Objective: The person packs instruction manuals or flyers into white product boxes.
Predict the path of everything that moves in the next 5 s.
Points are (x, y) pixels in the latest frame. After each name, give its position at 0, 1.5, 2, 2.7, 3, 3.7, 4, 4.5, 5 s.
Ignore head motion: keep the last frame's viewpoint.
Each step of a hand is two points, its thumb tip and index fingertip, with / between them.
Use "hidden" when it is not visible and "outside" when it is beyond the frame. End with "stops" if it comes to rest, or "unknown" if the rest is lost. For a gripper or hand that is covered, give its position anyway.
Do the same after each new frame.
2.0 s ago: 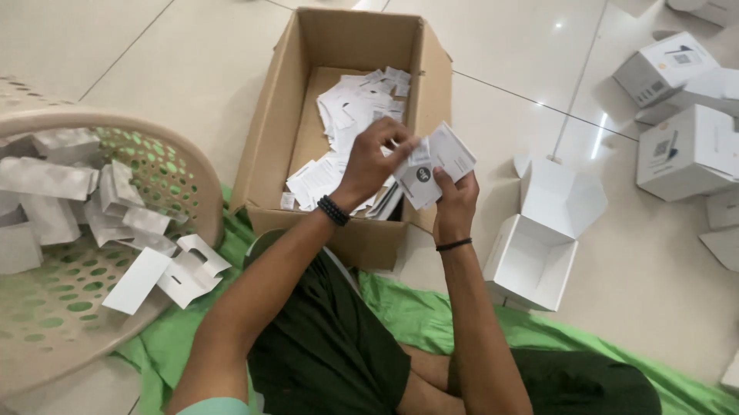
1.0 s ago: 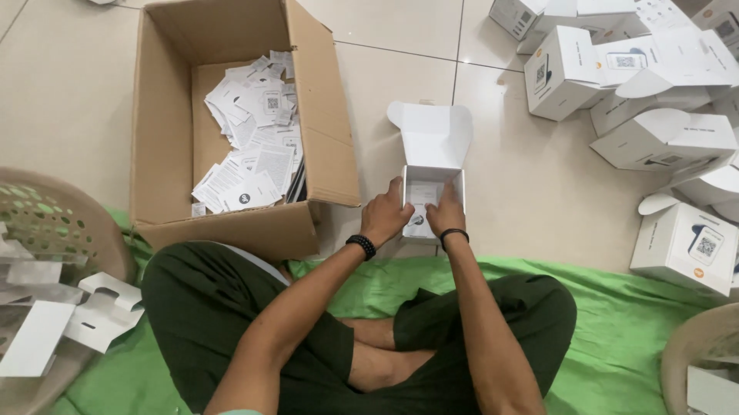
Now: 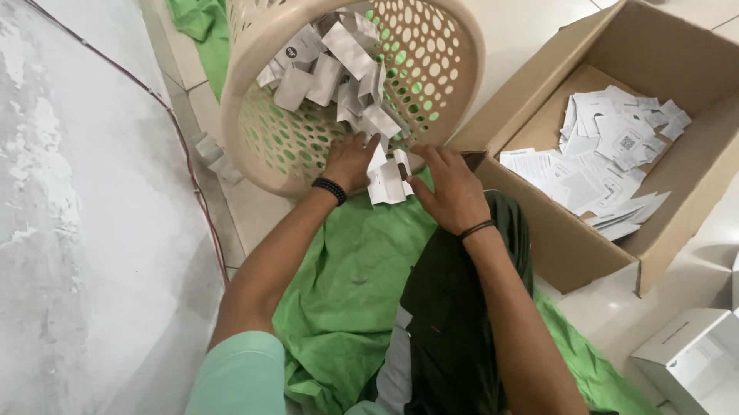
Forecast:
white product box: (693, 360) outside outside outside stops
folded white cardboard insert: (379, 161) outside outside (713, 339) stops
left hand: (364, 177)/(376, 135) outside (737, 343)/outside outside outside outside outside outside (688, 335)/outside
right hand: (412, 179)/(414, 148) (736, 375)/outside (706, 382)/outside outside outside outside outside outside outside

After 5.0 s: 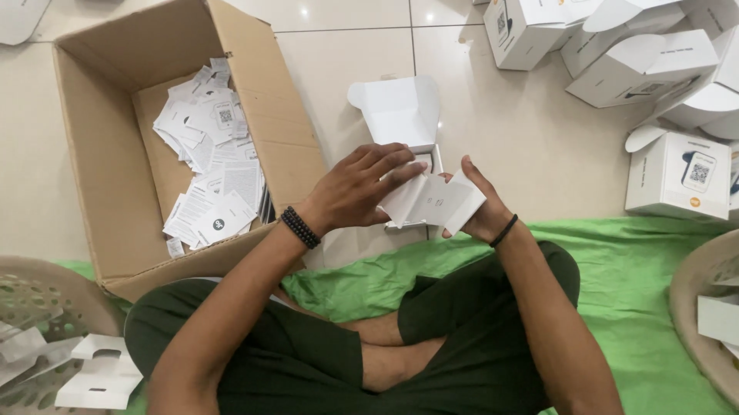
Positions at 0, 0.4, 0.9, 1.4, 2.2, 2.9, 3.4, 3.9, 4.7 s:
white product box: (404, 156) (404, 156) (404, 156) (404, 156) (401, 171) (404, 179) (420, 151) (422, 156) (427, 164)
white cardboard tray insert: (433, 202) (413, 164) (416, 183) (419, 175) (405, 176) (405, 181) hidden hidden hidden
left hand: (386, 219)/(424, 166) (397, 197)/(372, 143) (393, 190)/(384, 155) (396, 195)/(380, 144) (384, 198)/(377, 145) (377, 123)/(372, 126) (351, 130)/(366, 121) (366, 137)/(383, 134) (397, 181)/(380, 156)
right hand: (469, 157)/(430, 183) (469, 158)/(448, 135) (448, 167)/(444, 141) (458, 168)/(448, 142) (422, 201)/(431, 154) (459, 131)/(449, 124) (501, 126)/(459, 125) (478, 134)/(451, 128) (451, 186)/(487, 164)

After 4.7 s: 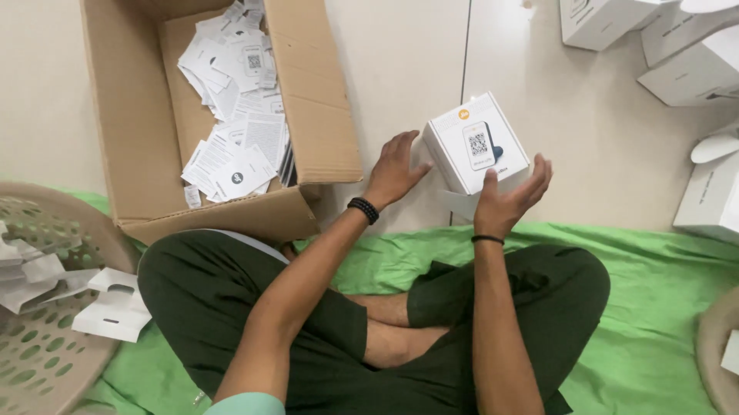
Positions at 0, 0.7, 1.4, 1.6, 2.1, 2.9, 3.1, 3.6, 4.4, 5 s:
white product box: (476, 150) outside hidden hidden hidden hidden hidden hidden hidden hidden
white product box: (600, 21) (600, 21) (600, 21) (600, 21) outside (474, 106) (472, 134) (457, 171) (442, 166) (439, 178)
left hand: (431, 160)/(416, 130) (411, 219)/(404, 159) (413, 218)/(411, 159) (470, 181)/(456, 151) (603, 69)/(640, 11) (463, 159)/(491, 125) (449, 181)/(477, 127) (451, 130)/(478, 105) (441, 6)/outside (200, 140)/(194, 123)
right hand: (491, 174)/(539, 156) outside (556, 146)/(550, 138) (626, 151)/(624, 143) (610, 145)/(610, 138) (546, 126)/(547, 120) (481, 148)/(517, 108) (473, 171)/(493, 131) (468, 202)/(479, 167) (287, 184)/(278, 154)

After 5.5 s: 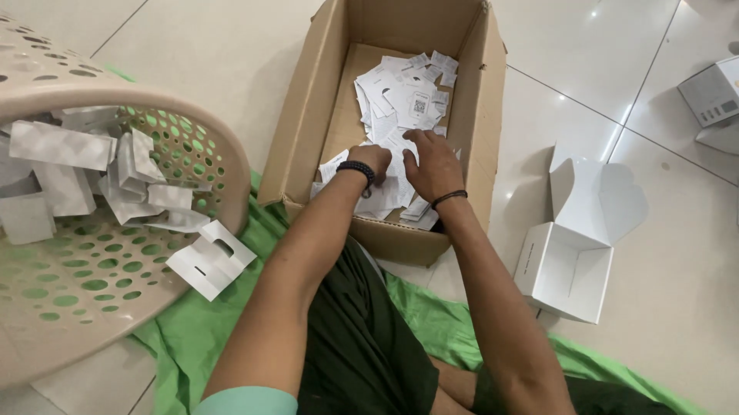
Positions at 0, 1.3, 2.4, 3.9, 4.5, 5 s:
bunch of instruction leaflets: hidden (464, 115) (489, 118) (456, 115) (452, 114) (476, 114)
left hand: (375, 181)/(378, 169) (409, 138)/(414, 134) (414, 128)/(414, 127) (371, 118)/(375, 107) (377, 128)/(379, 121) (438, 84)/(440, 88)
right hand: (408, 152)/(408, 139) (468, 119)/(474, 121) (496, 123)/(509, 114) (466, 117)/(469, 112) (461, 116)/(468, 119) (489, 121)/(490, 110)

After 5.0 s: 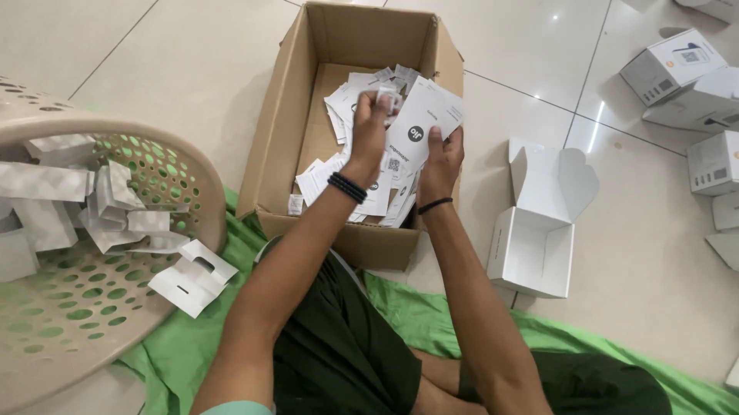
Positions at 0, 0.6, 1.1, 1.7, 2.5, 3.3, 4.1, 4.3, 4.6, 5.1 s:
white product box: (533, 247) (533, 247) (529, 242) (525, 252) (525, 252) (525, 252) (519, 245) (523, 245) (525, 241) (525, 240)
bunch of instruction leaflets: (423, 121) (561, 200) (516, 249) (518, 263) stops
folded white cardboard insert: (193, 278) (193, 278) (193, 278) (193, 278) (190, 258) (557, 238) (526, 242) (526, 243) (536, 237) (524, 236)
left hand: (385, 97)/(389, 100) (524, 209)/(524, 200) (505, 239)/(495, 206) (263, 189)/(256, 168) (180, 273)/(181, 252) (528, 271)/(550, 227) (498, 253)/(489, 213) (499, 252)/(493, 215) stops
right hand: (436, 127)/(437, 116) (546, 205)/(560, 195) (517, 247)/(552, 223) (278, 194)/(275, 175) (202, 249)/(191, 225) (559, 244)/(575, 205) (546, 240)/(541, 221) (550, 240)/(539, 218) (568, 233)/(557, 208) (557, 239)/(547, 209)

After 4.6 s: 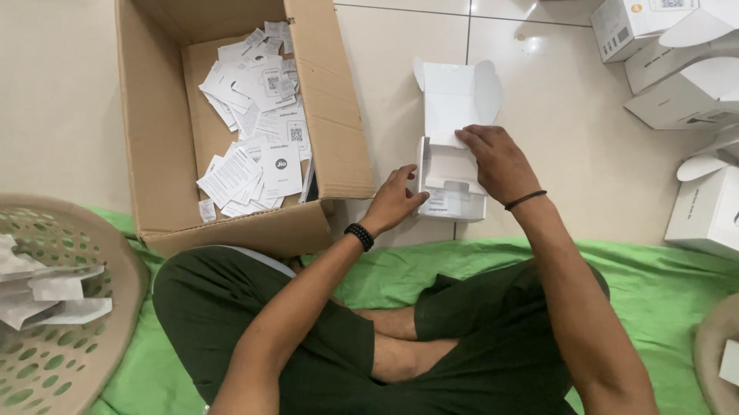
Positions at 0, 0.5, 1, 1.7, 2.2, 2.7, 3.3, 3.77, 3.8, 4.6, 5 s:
folded white cardboard insert: (453, 171) (447, 172) (446, 167) (437, 169) (437, 169) (437, 169) (437, 169) (437, 169) (437, 169) hidden hidden
white cardboard tray insert: hidden hidden hidden outside outside outside outside outside outside (538, 133) (482, 127)
left hand: (426, 196)/(413, 165) (425, 199)/(412, 165) (424, 197)/(414, 166) (567, 220)/(582, 181) (659, 330)/(674, 303) (655, 330)/(669, 304) (657, 334)/(668, 308) (677, 333)/(685, 301) (683, 335)/(691, 300) (471, 161)/(461, 100) (442, 161)/(445, 107)
right hand: (480, 156)/(459, 134) (478, 164)/(458, 137) (473, 162)/(457, 134) (600, 208)/(606, 198) (737, 317)/outside outside (727, 352)/outside outside outside (561, 140)/(552, 113) (495, 130)/(491, 129)

